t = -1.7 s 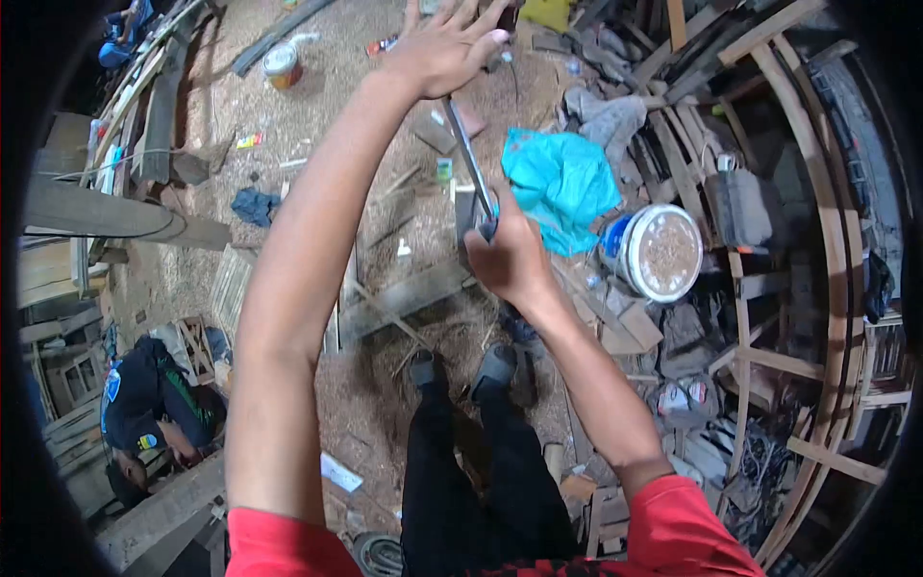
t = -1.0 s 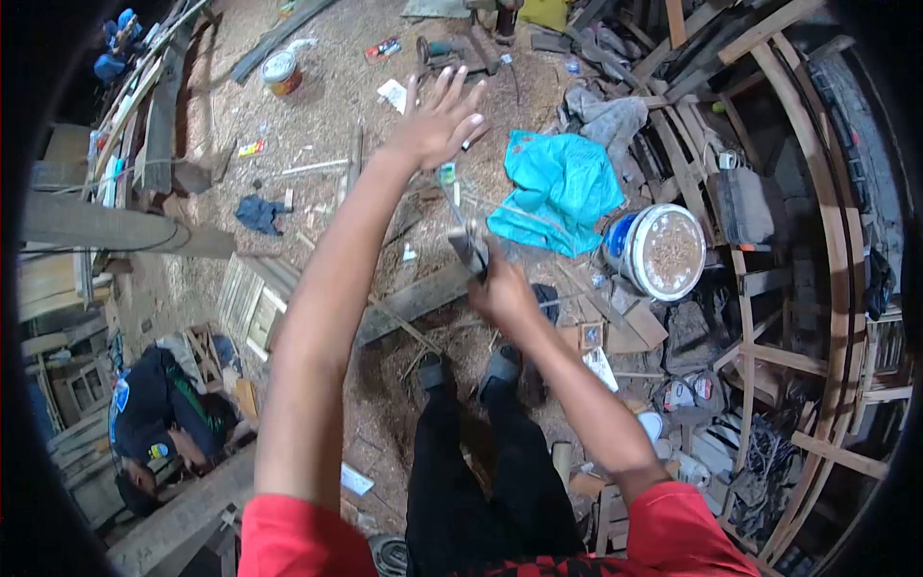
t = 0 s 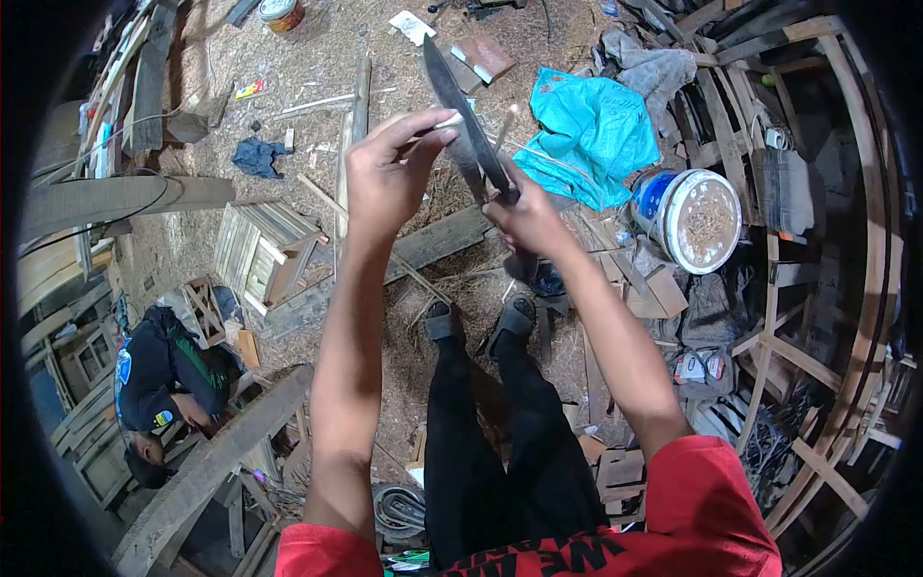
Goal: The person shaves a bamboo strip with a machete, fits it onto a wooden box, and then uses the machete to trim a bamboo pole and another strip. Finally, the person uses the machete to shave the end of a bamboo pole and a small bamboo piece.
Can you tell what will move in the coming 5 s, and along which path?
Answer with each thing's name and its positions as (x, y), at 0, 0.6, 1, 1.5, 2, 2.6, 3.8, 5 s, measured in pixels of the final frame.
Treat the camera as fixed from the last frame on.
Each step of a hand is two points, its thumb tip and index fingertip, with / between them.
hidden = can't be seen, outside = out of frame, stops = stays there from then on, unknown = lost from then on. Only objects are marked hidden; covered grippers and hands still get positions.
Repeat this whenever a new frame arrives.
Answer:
machete with dark handle: (473, 133) (488, 175) (495, 207) (493, 221) (493, 210) (498, 219) (452, 268) (442, 298)
long flat bamboo strip: (466, 162) (465, 159) (465, 166) (458, 142) (449, 125) (463, 126) (307, 313) (350, 330)
left hand: (446, 134)/(445, 113) (448, 112)/(445, 92) (463, 110)/(464, 88) (451, 85)/(452, 66) (456, 140)/(458, 138) (463, 132)/(466, 127) (238, 353)/(257, 334) (303, 341)/(328, 317)
right hand: (492, 209)/(501, 163) (483, 222)/(483, 226) (494, 234)/(500, 237) (491, 239)/(499, 240) (495, 237)/(493, 240) (502, 242)/(508, 246) (461, 304)/(475, 299) (459, 339)/(465, 317)

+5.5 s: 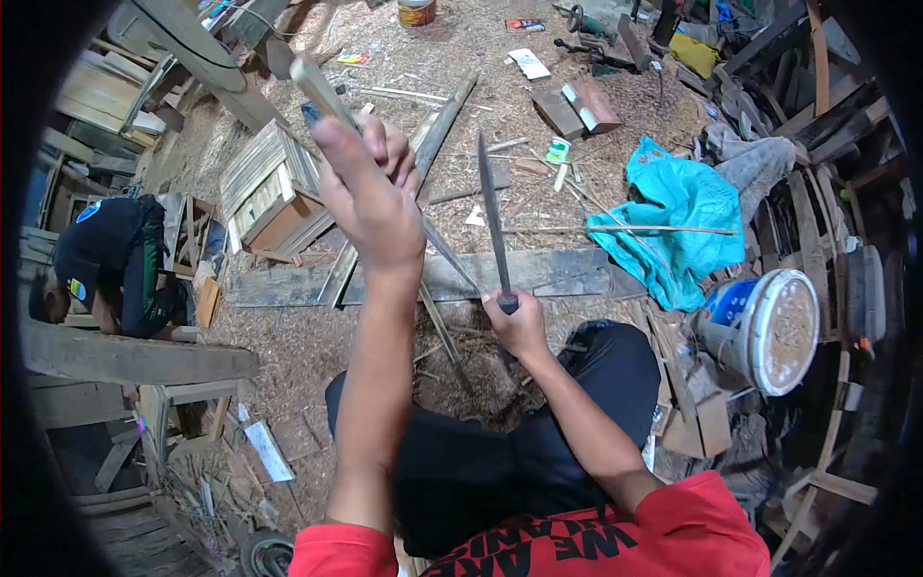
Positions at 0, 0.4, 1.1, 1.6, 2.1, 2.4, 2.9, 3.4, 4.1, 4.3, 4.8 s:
machete with dark handle: (495, 238) (499, 236) (467, 250) (458, 223) (474, 244) (486, 300) (471, 276) (465, 267) (475, 298) (476, 278) (476, 274)
long flat bamboo strip: (404, 195) (461, 318) (395, 172) (406, 163) (381, 212) (386, 213) (404, 224) (419, 246) (416, 245) (405, 242) (414, 245)
left hand: (302, 133)/(377, 150) (283, 184)/(395, 183) (357, 157)/(412, 168) (384, 151)/(417, 177) (355, 203)/(383, 205) (364, 200)/(388, 204) (348, 191)/(396, 198) (347, 190)/(388, 189) (328, 188)/(372, 194) (339, 184)/(373, 203) (358, 184)/(385, 210)
right hand: (489, 298)/(496, 300) (494, 306)/(501, 307) (462, 299)/(470, 301) (453, 276)/(463, 281) (465, 296)/(470, 301) (472, 313)/(481, 317) (460, 305)/(470, 306) (464, 304)/(472, 308) (473, 318)/(479, 323) (470, 311)/(478, 319) (475, 310)/(483, 313)

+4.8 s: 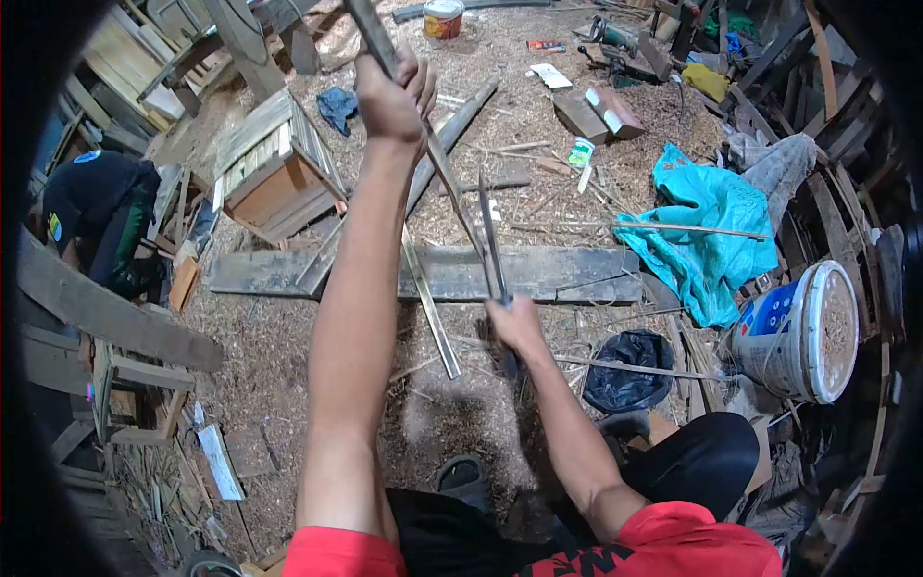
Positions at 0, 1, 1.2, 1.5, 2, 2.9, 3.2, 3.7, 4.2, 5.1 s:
machete with dark handle: (493, 257) (534, 219) (570, 32) outside (601, 24) (491, 203) (488, 195) (519, 273) (516, 212) (504, 249)
long flat bamboo strip: (428, 137) (430, 80) (466, 82) (534, 84) (520, 121) (431, 117) (436, 129) (449, 149) (450, 144) (431, 131)
left hand: (375, 39)/(400, 78) (461, 135)/(477, 154) (458, 89)/(495, 108) (535, 108)/(543, 112) (526, 108)/(527, 120) (471, 184)/(466, 183) (468, 186)/(460, 190) (476, 182)/(467, 185) (468, 146)/(468, 130) (436, 122)/(446, 126)
right hand: (488, 301)/(498, 309) (502, 257)/(515, 278) (515, 100)/(537, 129) (543, 51)/(563, 72) (558, 83)/(568, 95) (495, 260)/(509, 272) (491, 260)/(504, 273) (520, 304)/(532, 314) (519, 262)/(529, 279) (500, 283)/(509, 298)

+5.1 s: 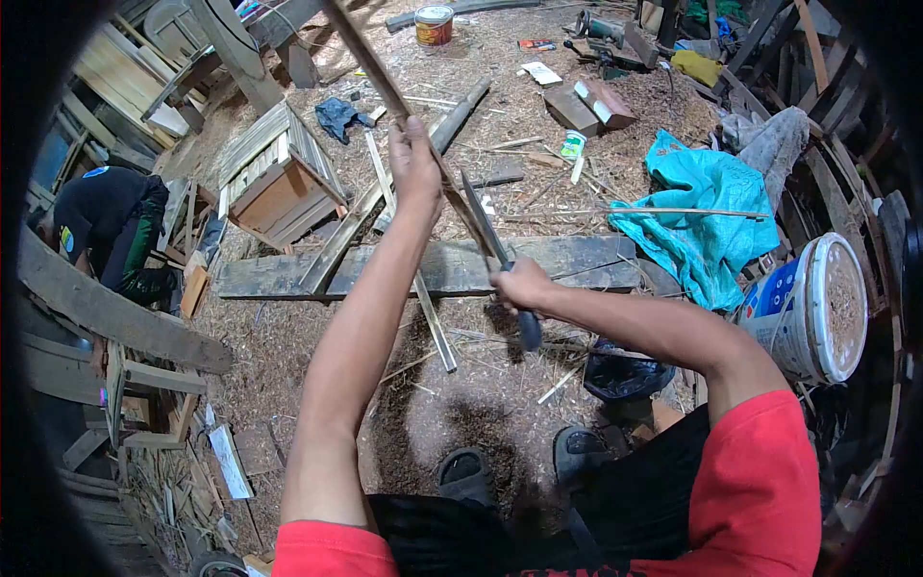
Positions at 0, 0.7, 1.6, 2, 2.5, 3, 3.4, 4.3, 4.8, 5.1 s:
machete with dark handle: (492, 238) (472, 171) (466, 201) (462, 216) (476, 240) (505, 264) (526, 169) (605, 72) (607, 63) (605, 76)
long flat bamboo strip: (408, 127) (407, 146) (401, 127) (384, 138) (370, 150) (400, 157) (395, 149) (515, 153) (500, 125) (433, 94)
left hand: (411, 118)/(423, 122) (398, 126)/(405, 126) (418, 125)/(426, 130) (398, 133)/(406, 140) (384, 137)/(388, 156) (413, 147)/(415, 155) (412, 153)/(427, 157) (491, 219)/(485, 221) (393, 174)/(379, 166) (354, 96)/(317, 71)
right hand: (490, 272)/(500, 286) (478, 254)/(489, 267) (472, 248)/(485, 265) (475, 273)/(491, 285) (486, 284)/(501, 291) (512, 300)/(529, 305) (518, 219)/(536, 234) (541, 110)/(551, 122) (554, 105)/(565, 115) (540, 103)/(542, 109)

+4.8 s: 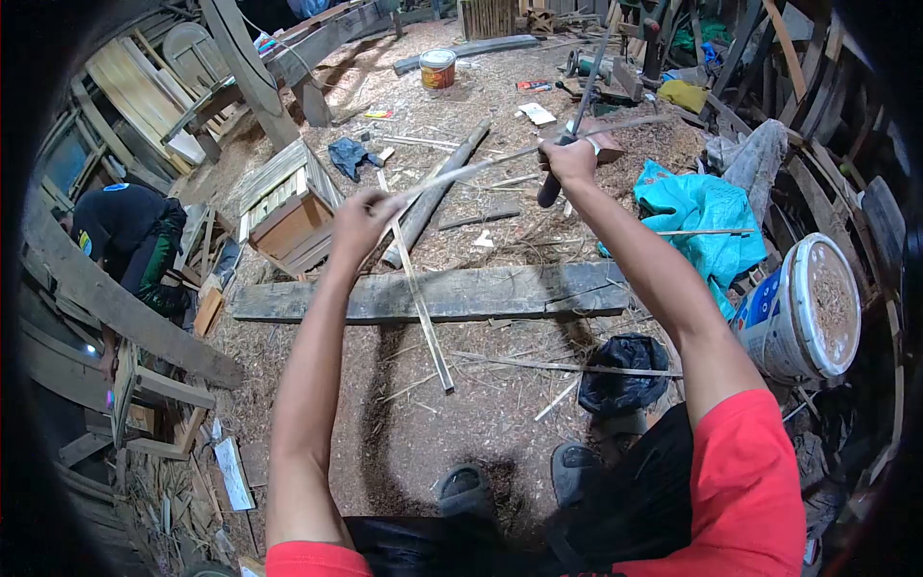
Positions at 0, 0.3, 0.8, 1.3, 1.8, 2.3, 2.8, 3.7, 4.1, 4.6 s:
machete with dark handle: (584, 101) (580, 113) (509, 144) (499, 137) (452, 156) (466, 191) (417, 127) (468, 190) (429, 149) (432, 153)
long flat bamboo strip: (490, 163) (432, 137) (408, 137) (417, 139) (407, 132) (394, 140) (386, 111) (392, 126) (393, 132) (389, 135)
left hand: (400, 205)/(388, 198) (369, 138)/(339, 116) (332, 73)/(341, 86) (386, 67)/(389, 78) (366, 75)/(371, 98) (333, 85)/(341, 111) (297, 67)/(355, 71) (303, 79)/(351, 86) (313, 84)/(346, 94) (313, 92)/(350, 102)
right hand: (539, 143)/(550, 151) (525, 142)/(528, 147) (494, 176)/(495, 197) (492, 188)/(504, 206) (465, 222)/(478, 228) (475, 236)/(482, 244) (428, 197)/(436, 205) (475, 234)/(485, 248) (438, 211)/(450, 217) (451, 219)/(461, 226)

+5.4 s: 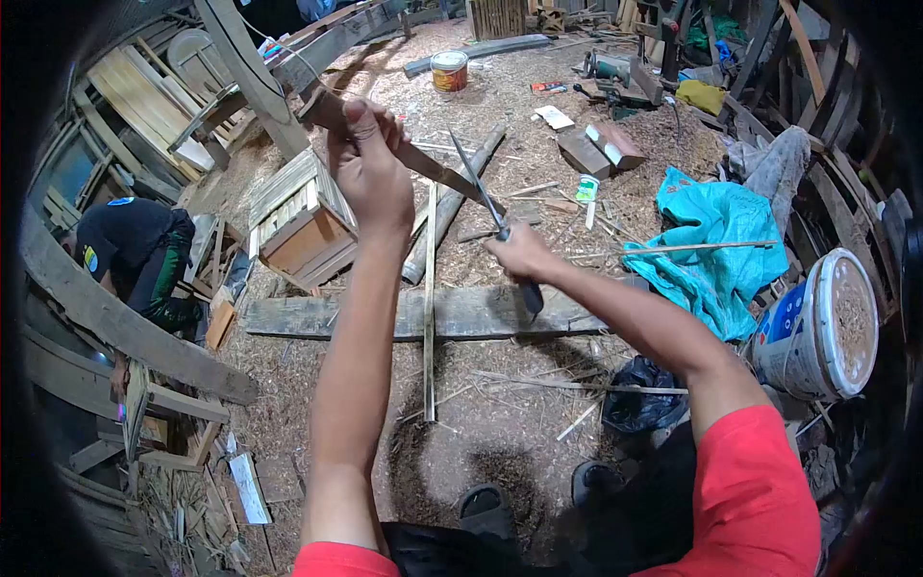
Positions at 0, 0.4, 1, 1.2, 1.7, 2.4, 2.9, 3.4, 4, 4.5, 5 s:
machete with dark handle: (485, 198) (477, 201) (428, 171) (421, 186) (501, 302) (457, 251) (447, 207) (467, 248) (473, 241) (426, 222) (437, 245)
long flat bamboo strip: (418, 160) (396, 168) (332, 137) (360, 167) (385, 196) (387, 201) (422, 222) (421, 229) (413, 224) (386, 205) (368, 192)
left hand: (345, 101)/(373, 115) (301, 119)/(329, 122) (217, 86)/(247, 55) (252, 61)/(279, 41) (281, 56)/(275, 46) (318, 123)/(359, 131) (343, 107)/(383, 116) (332, 109)/(370, 114) (321, 106)/(364, 115) (294, 116)/(348, 131) (292, 118)/(337, 138)
right hand: (483, 241)/(493, 253) (487, 251)/(500, 263) (451, 263)/(467, 268) (437, 282)/(453, 289) (494, 333)/(507, 341) (469, 312)/(482, 322) (462, 295)/(476, 307) (476, 306)/(485, 314) (491, 296)/(499, 304) (438, 273)/(451, 269) (468, 301)/(474, 300)

